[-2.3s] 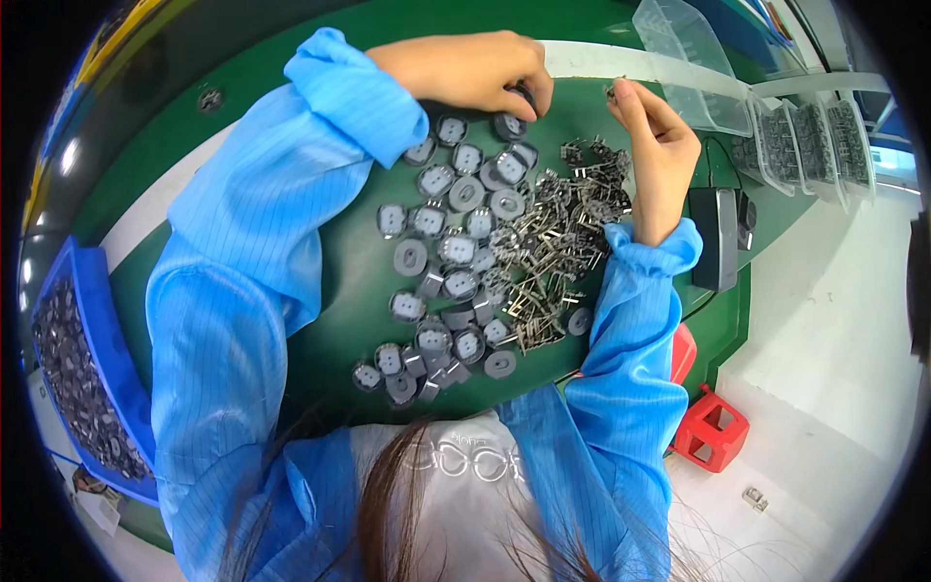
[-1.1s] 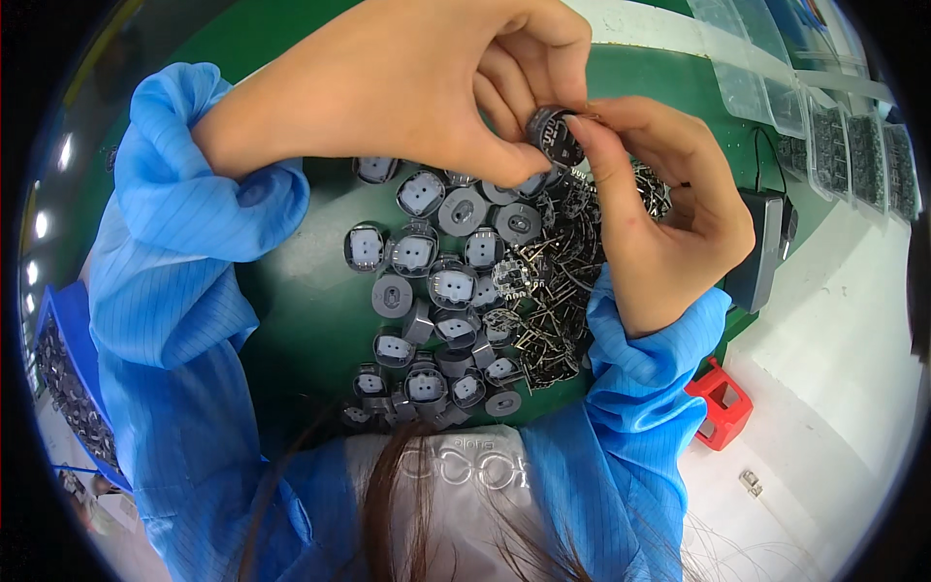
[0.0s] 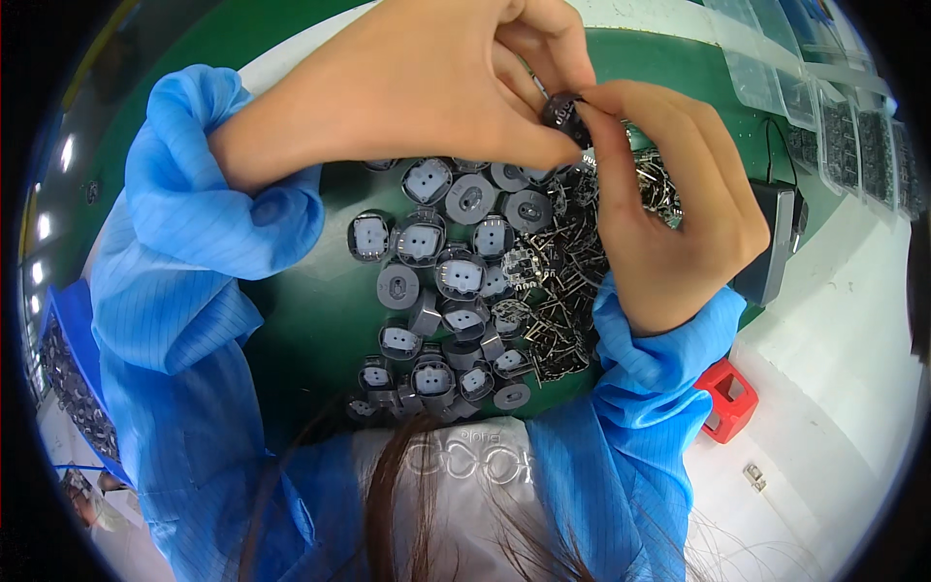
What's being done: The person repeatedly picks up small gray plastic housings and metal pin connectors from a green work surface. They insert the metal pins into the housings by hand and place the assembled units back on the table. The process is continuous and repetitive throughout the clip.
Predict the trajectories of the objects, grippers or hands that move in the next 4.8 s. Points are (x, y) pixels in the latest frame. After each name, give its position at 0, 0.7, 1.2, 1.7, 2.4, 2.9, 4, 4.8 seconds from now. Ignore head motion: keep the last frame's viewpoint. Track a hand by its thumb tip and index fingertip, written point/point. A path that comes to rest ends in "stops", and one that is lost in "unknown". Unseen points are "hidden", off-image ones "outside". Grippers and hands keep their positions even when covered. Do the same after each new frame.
gray plastic housing: (564, 118) outside hidden hidden hidden hidden hidden hidden
gray plastic housing: (537, 86) (537, 86) (537, 86) (533, 65) (578, 118) (591, 128) hidden hidden
gray plastic housing: (551, 147) (551, 147) (551, 147) (551, 147) (551, 147) (551, 147) (551, 147) (537, 134)
black circuit board with metal pins: hidden (617, 129) (616, 105) (588, 124) (585, 121) (598, 129) hidden hidden
black circuit board with metal pins: hidden hidden hidden hidden hidden hidden (637, 113) (598, 125)
left hand: (549, 154)/(557, 120) outside (530, 128)/(587, 75) (503, 96)/(556, 48) (564, 159)/(575, 114) (559, 163)/(585, 113) outside (522, 152)/(540, 109)
right hand: (600, 111)/(603, 84) (680, 58)/(674, 31) (631, 90)/(635, 81) (600, 109)/(608, 74) (611, 105)/(616, 73) (623, 102)/(627, 73) (634, 127)/(652, 112) (619, 114)/(626, 91)

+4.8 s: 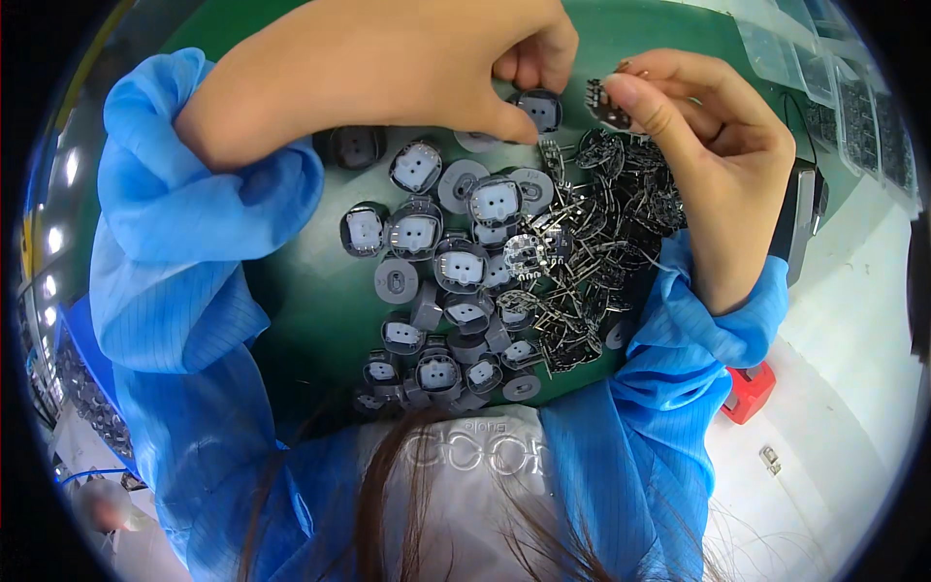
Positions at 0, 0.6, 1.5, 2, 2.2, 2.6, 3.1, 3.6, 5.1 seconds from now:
gray plastic housing: (537, 112) (584, 90) (586, 87) (588, 64) (594, 70) hidden hidden hidden hidden
gray plastic housing: (477, 137) (477, 137) (477, 137) (477, 137) (477, 137) (477, 137) (464, 118) (548, 90) (547, 80)
black circuit board with metal pins: (605, 100) (596, 95) (594, 90) (599, 76) (604, 84) hidden hidden hidden hidden
black circuit board with metal pins: hidden (548, 153) (548, 153) (548, 153) (548, 153) (524, 160) (574, 108) (588, 121) (552, 95)
left hand: (523, 133)/(541, 85) (471, 154)/(502, 78) (439, 151)/(481, 79) (525, 130)/(563, 74) (587, 101)/(622, 62) outside (440, 141)/(478, 92) (560, 118)/(604, 42) (528, 124)/(562, 72)
right hand: (627, 88)/(634, 63) (628, 87)/(632, 63) (617, 80)/(621, 55) (585, 93)/(581, 28) (593, 94)/(586, 34) (550, 171)/(552, 121) (594, 97)/(601, 63) (622, 102)/(646, 56) (578, 89)/(571, 27)

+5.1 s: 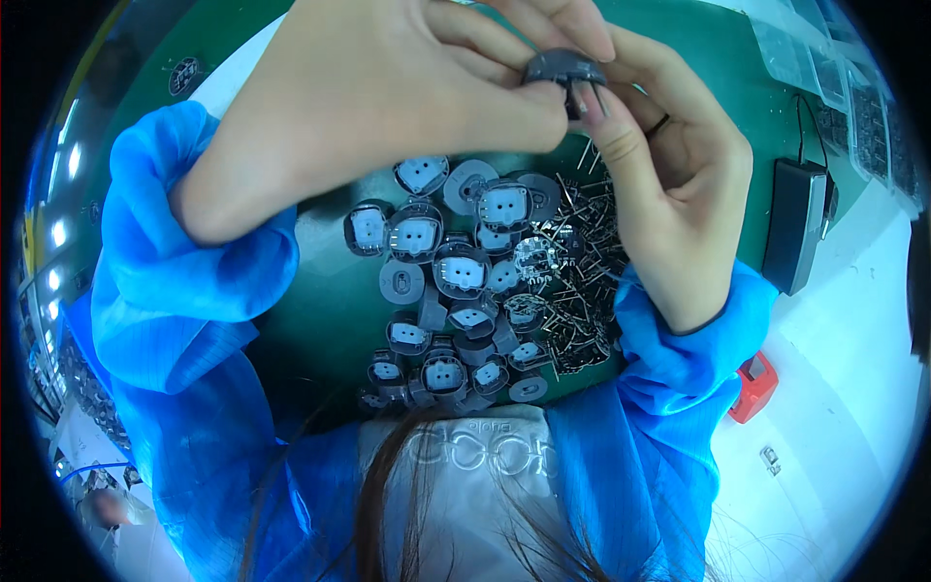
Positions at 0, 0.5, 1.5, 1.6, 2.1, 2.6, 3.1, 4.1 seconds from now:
gray plastic housing: (401, 95) (401, 95) (548, 83) (543, 89) (550, 99) (545, 96) (553, 100) (583, 86)
black circuit board with metal pins: hidden (596, 139) (592, 136) (592, 109) (564, 105) (556, 103) (563, 108) (595, 94)
left hand: (543, 120)/(579, 66) outside (506, 139)/(531, 69) (513, 147)/(531, 77) (536, 156)/(554, 85) (530, 145)/(540, 95) (541, 145)/(562, 89) (544, 137)/(582, 64)
right hand: (596, 84)/(588, 20) (618, 136)/(611, 98) (589, 116)/(598, 79) (602, 108)/(608, 77) (597, 102)/(612, 79) (586, 98)/(592, 84) (595, 99)/(610, 63) (556, 111)/(555, 37)

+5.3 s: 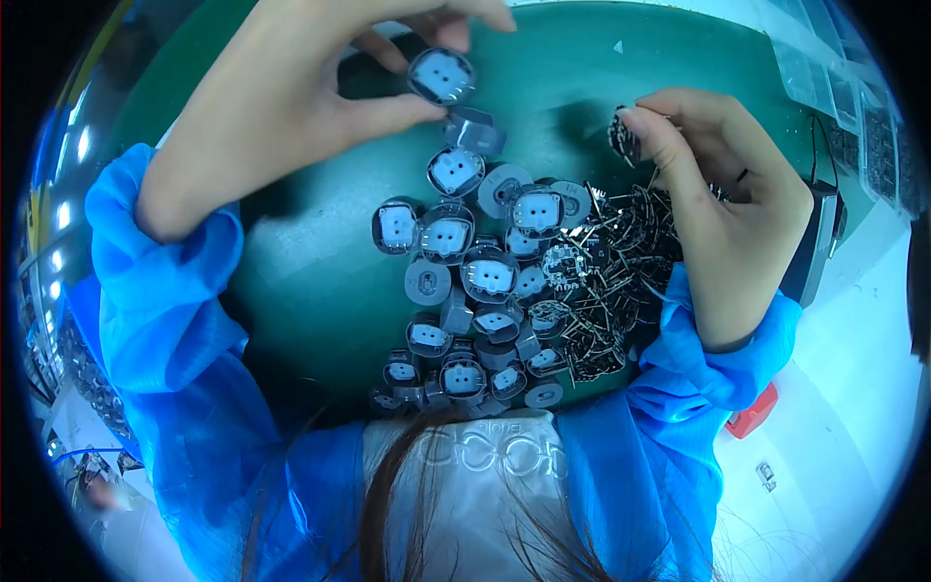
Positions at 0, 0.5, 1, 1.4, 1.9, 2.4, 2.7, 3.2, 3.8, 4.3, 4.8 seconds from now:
gray plastic housing: (441, 76) (535, 41) (579, 116) (555, 115) (572, 136) (559, 97) (586, 82) hidden hidden hidden hidden
gray plastic housing: (474, 134) (474, 134) (474, 134) (474, 134) (474, 134) (474, 134) (474, 134) (474, 134) (495, 71) (554, 127) (546, 133)
black circuit board with metal pins: (624, 135) (603, 120) (661, 149) (628, 147) (584, 140) (569, 112) (597, 97) hidden hidden hidden hidden
black circuit board with metal pins: hidden hidden hidden hidden (729, 83) (729, 83) (729, 83) (750, 66) (622, 100) (562, 131) (554, 137)
left hand: (414, 122)/(449, 70) (530, 96)/(531, 50) (554, 169)/(604, 88) (527, 156)/(557, 95) (514, 172)/(552, 107) (554, 160)/(577, 83) (539, 114)/(577, 59) (458, 16)/outside (482, 103)/(512, 49) (518, 167)/(542, 94) (500, 175)/(523, 104)
right hand: (627, 122)/(635, 106) (618, 124)/(629, 86) (672, 130)/(680, 88) (635, 131)/(626, 73) (613, 129)/(607, 97) (572, 111)/(578, 26) (611, 103)/(607, 44) (734, 78)/(743, 63) (630, 95)/(633, 55) (593, 114)/(591, 79) (588, 112)/(590, 88)

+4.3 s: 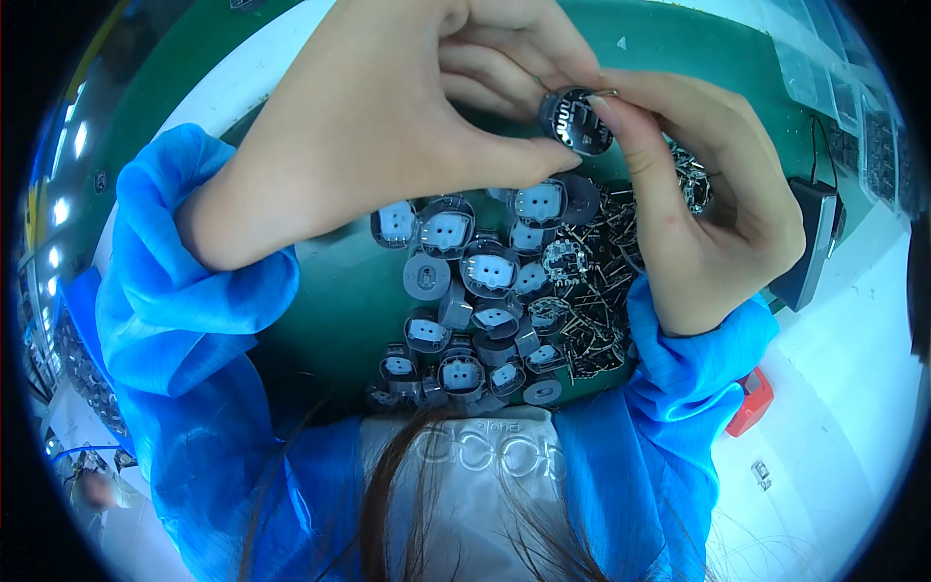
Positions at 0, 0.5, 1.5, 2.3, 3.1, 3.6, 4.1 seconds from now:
gray plastic housing: (538, 201) (538, 201) (538, 201) (538, 201) (562, 136) (571, 126) (576, 143)
black circuit board with metal pins: hidden hidden hidden (598, 215) (627, 141) (660, 150) (589, 148)
left hand: (534, 159)/(562, 87) (514, 167)/(541, 97) (555, 167)/(581, 79) outside (521, 175)/(593, 120) (528, 185)/(591, 112) (530, 189)/(577, 116)
right hand: (612, 110)/(614, 75) (607, 108)/(612, 83) (584, 112)/(595, 26) (623, 217)/(623, 191) (660, 156)/(650, 114) (674, 140)/(692, 94) (621, 145)/(657, 120)

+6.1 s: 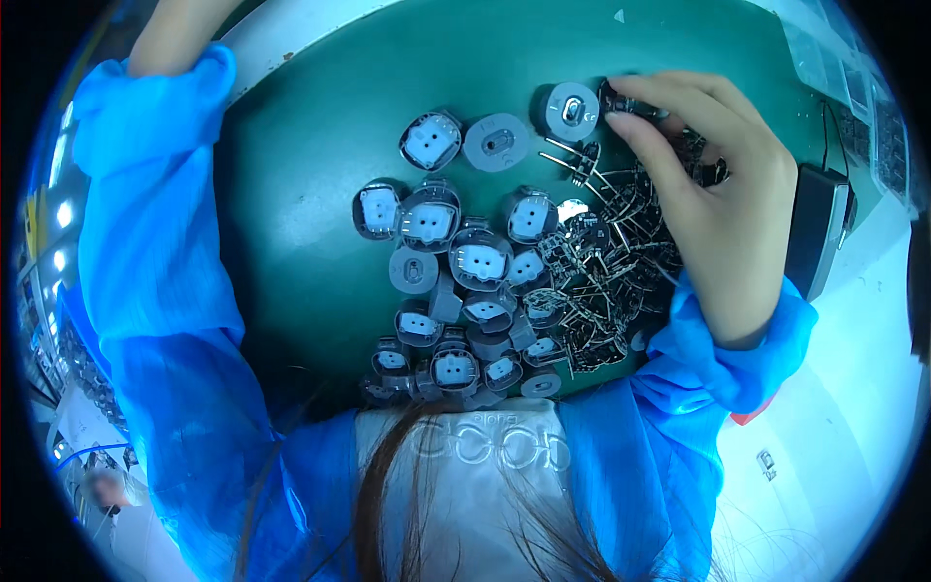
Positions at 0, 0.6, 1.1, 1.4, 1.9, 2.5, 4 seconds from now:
gray plastic housing: (570, 111) (597, 64) (582, 118) (578, 113) (569, 107) (621, 73) (562, 160)
black circuit board with metal pins: (617, 99) (645, 111) (597, 127) (591, 119) (581, 113) (628, 91) (582, 170)
right hand: (633, 108)/(634, 56) (656, 97)/(660, 70) (642, 120)/(649, 82) (625, 106)/(634, 72) (621, 103)/(628, 73) (575, 110)/(596, 35) (571, 165)/(539, 47)

